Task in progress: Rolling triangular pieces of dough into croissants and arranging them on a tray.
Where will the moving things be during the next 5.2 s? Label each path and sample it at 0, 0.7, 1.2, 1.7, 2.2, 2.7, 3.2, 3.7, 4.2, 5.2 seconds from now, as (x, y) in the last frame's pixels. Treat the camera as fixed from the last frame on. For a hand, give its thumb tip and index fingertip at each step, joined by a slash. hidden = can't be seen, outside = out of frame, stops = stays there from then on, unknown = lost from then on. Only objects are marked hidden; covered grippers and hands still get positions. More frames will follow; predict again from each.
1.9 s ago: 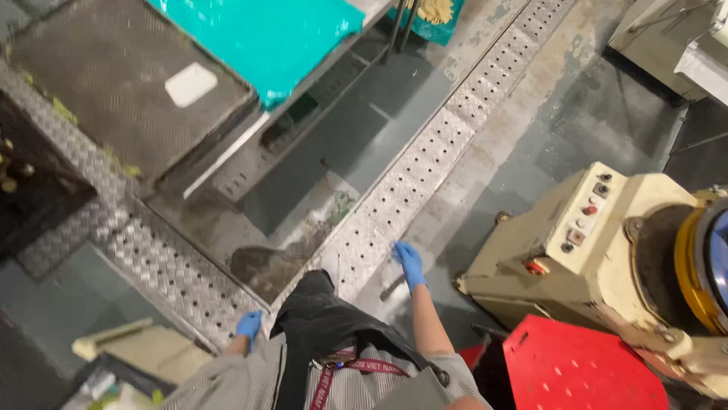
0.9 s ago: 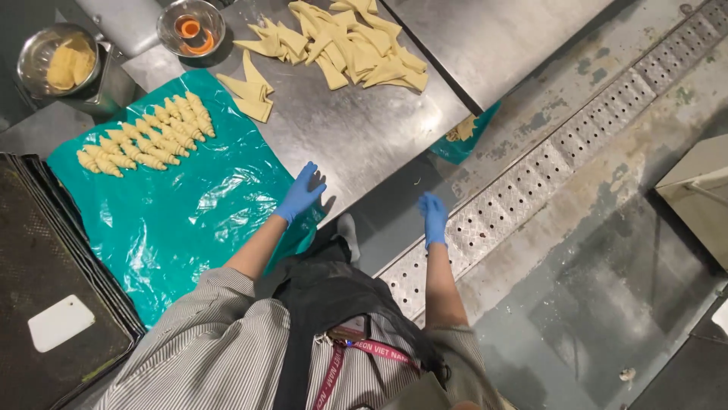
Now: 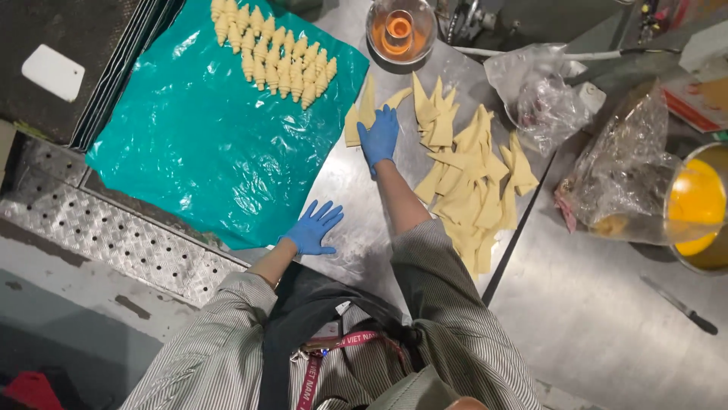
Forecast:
dough triangle for croissant: (357, 121) (352, 124) (350, 118) (367, 222) (375, 217) (368, 218) (445, 256) (364, 233) (356, 235) (355, 221)
dough triangle for croissant: hidden hidden hidden hidden hidden hidden (398, 157) (393, 135) stops
left hand: (336, 252)/(342, 213) (333, 251)/(341, 210) (335, 246)/(344, 206) (359, 228)/(368, 214) (366, 211)/(375, 205) (365, 216)/(371, 210) (375, 150)/(393, 148) (371, 225)/(380, 233) (351, 250)/(359, 254) (350, 250)/(340, 259)
right hand: (357, 125)/(376, 108) (397, 153)/(403, 146) (345, 126)/(353, 127) (359, 232)/(372, 220) (365, 228)/(392, 213) (374, 221)/(388, 207) (461, 269)/(460, 255) (373, 245)/(388, 233) (360, 221)/(357, 213) (374, 179)/(377, 179)

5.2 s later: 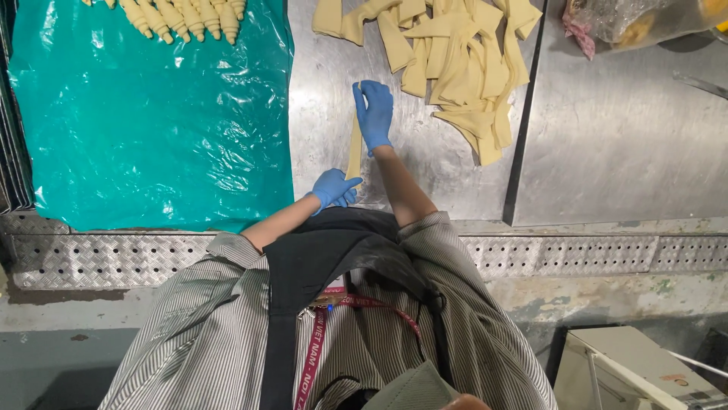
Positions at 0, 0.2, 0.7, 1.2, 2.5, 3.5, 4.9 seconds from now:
dough triangle for croissant: (355, 146) (353, 145) (359, 138) (363, 127) (360, 120) (364, 118) (391, 161)
left hand: (362, 178)/(356, 192) (361, 178)/(336, 183) (352, 185)/(350, 163) (357, 165)/(353, 160) (358, 152)/(353, 150) (361, 149)/(368, 133) (392, 167)/(396, 141)
right hand: (355, 88)/(358, 86) (355, 89)/(359, 72) (362, 178)/(365, 167) (358, 167)/(363, 162) (361, 150)/(365, 149) (389, 141)/(386, 135) (413, 173)/(412, 162)

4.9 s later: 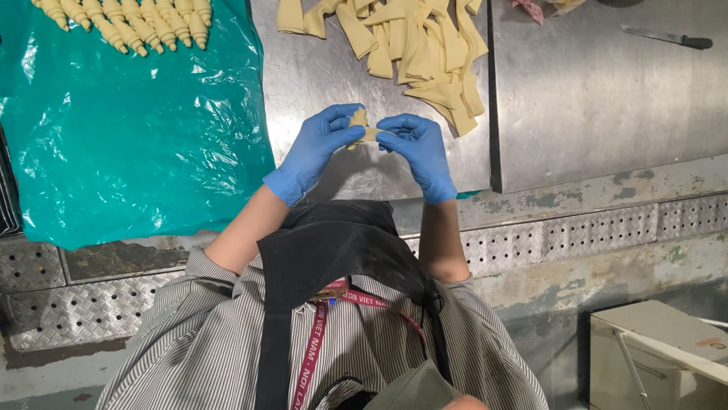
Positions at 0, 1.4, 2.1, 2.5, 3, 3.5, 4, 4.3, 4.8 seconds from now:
dough triangle for croissant: (361, 129) (234, 78) (84, 40) stops
dough triangle for croissant: (317, 18) (317, 18) (317, 18) (323, 1) (360, 78) (364, 106) (362, 106) (357, 94) (343, 102)
left hand: (360, 130)/(362, 110) (218, 77)/(233, 63) (167, 9)/outside (320, 21)/(311, 13) (355, 85)/(358, 81) (371, 126)/(366, 100) (356, 117)/(355, 97) (359, 111)/(353, 87) (325, 98)/(334, 95)
right hand: (381, 135)/(380, 127) (303, 99)/(321, 103) (325, 112)/(332, 129) (352, 118)/(356, 134) (348, 97)/(360, 71) (375, 112)/(371, 101) (373, 106)/(368, 97) (368, 103)/(364, 95) (416, 101)/(402, 95)

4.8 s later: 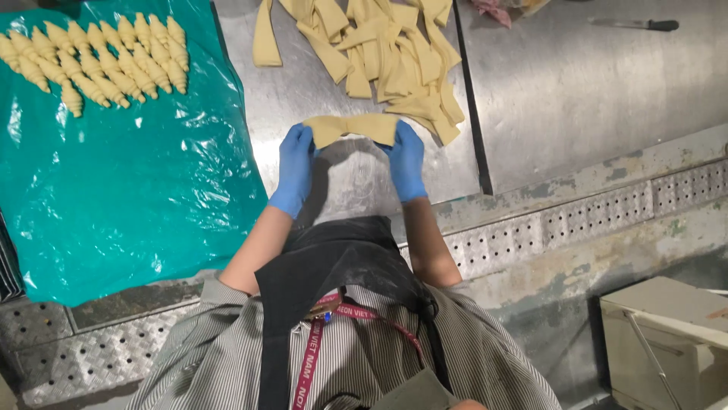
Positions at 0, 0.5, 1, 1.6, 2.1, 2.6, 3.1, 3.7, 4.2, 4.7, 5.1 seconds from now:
dough triangle for croissant: (329, 130) (320, 140) (326, 156) (320, 135) (317, 144) (317, 145) (320, 138) (320, 133) (319, 131) (317, 126) (317, 122)
dough triangle for croissant: (375, 128) (426, 138) stops
left hand: (312, 128)/(319, 124) (318, 144)/(317, 136) (337, 170)/(340, 170) (334, 175)/(336, 186) (335, 184)/(335, 192) (327, 198)/(306, 200) (327, 180)/(325, 178) (325, 171)/(318, 169) (323, 168)/(316, 165) (320, 166)/(324, 162) (321, 144)/(320, 139)
right hand: (399, 120)/(385, 115) (361, 150)/(329, 158) (320, 147)/(312, 137) (308, 84)/(304, 84) (300, 84)/(301, 88) (329, 115)/(329, 106) (333, 178)/(335, 174) (328, 168)/(335, 163) (329, 166)/(336, 160) (325, 154)/(331, 152) (336, 135)/(335, 128)

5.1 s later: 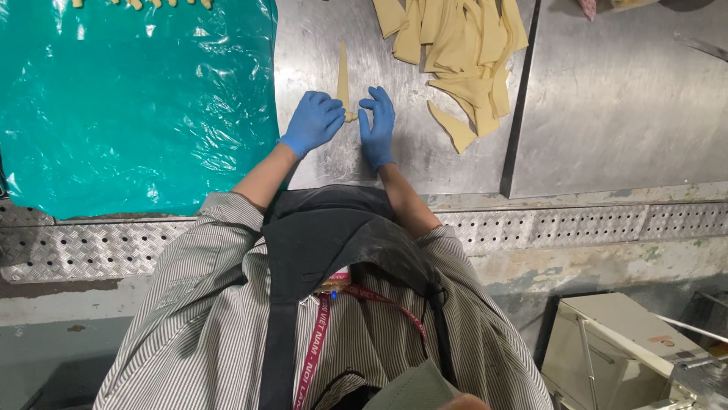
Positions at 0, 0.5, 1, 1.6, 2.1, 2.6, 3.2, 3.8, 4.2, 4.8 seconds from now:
dough triangle for croissant: (344, 93) (344, 92) (361, 111) (372, 135) (375, 144) (375, 139) (370, 136) (352, 145) outside outside
dough triangle for croissant: (454, 128) (454, 128) (454, 128) (454, 128) (454, 128) (454, 128) (454, 128) (454, 128) (454, 128) (430, 120)
left hand: (342, 118)/(342, 112) (346, 123)/(350, 104) (354, 105)/(360, 91) (368, 146)/(380, 128) (371, 155)/(377, 125) (374, 156)/(380, 127) (368, 156)/(370, 119) (330, 142)/(364, 135) outside outside
right hand: (361, 111)/(361, 103) (369, 115)/(368, 105) (368, 123)/(359, 118) (390, 147)/(390, 141) (396, 155)/(397, 142) (386, 155)/(394, 144) (387, 150)/(386, 139) (364, 155)/(382, 142) (372, 108)/(373, 115) (431, 120)/(425, 120)

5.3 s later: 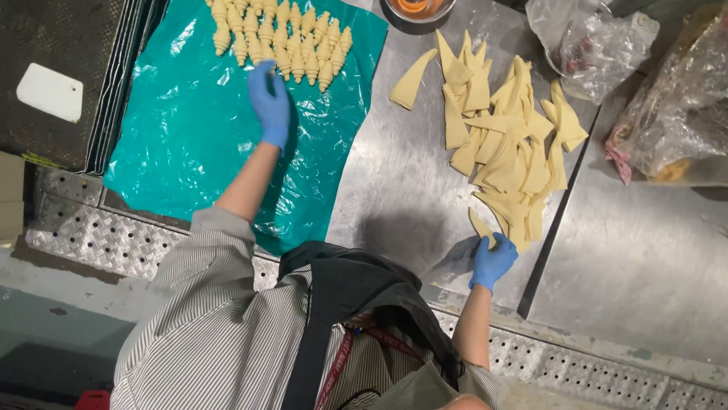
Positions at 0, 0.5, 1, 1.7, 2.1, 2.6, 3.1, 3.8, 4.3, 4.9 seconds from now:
dough triangle for croissant: (222, 38) (222, 38) (223, 1) (246, 45) (246, 45) (246, 45) (246, 45) hidden hidden hidden
dough triangle for croissant: (482, 228) (476, 225) (487, 240) (419, 183) (420, 196) (417, 198) (411, 193) (401, 187) (413, 175) (411, 178)
left hand: (277, 75)/(272, 65) (313, 101)/(307, 89) (224, 18)/(215, 10) (424, 206)/(428, 204) (428, 219)/(422, 224) (419, 223)/(416, 231) (413, 230)/(405, 239) (401, 223)/(373, 225) (409, 219)/(406, 215) (401, 212)/(400, 209)
right hand: (485, 237)/(495, 235) (474, 232)/(480, 229) (489, 245)/(494, 234) (424, 192)/(430, 182) (439, 188)/(445, 183) (431, 182)/(433, 171) (437, 146)/(438, 137) (426, 181)/(425, 173) (408, 218)/(411, 212) (410, 214)/(413, 213)

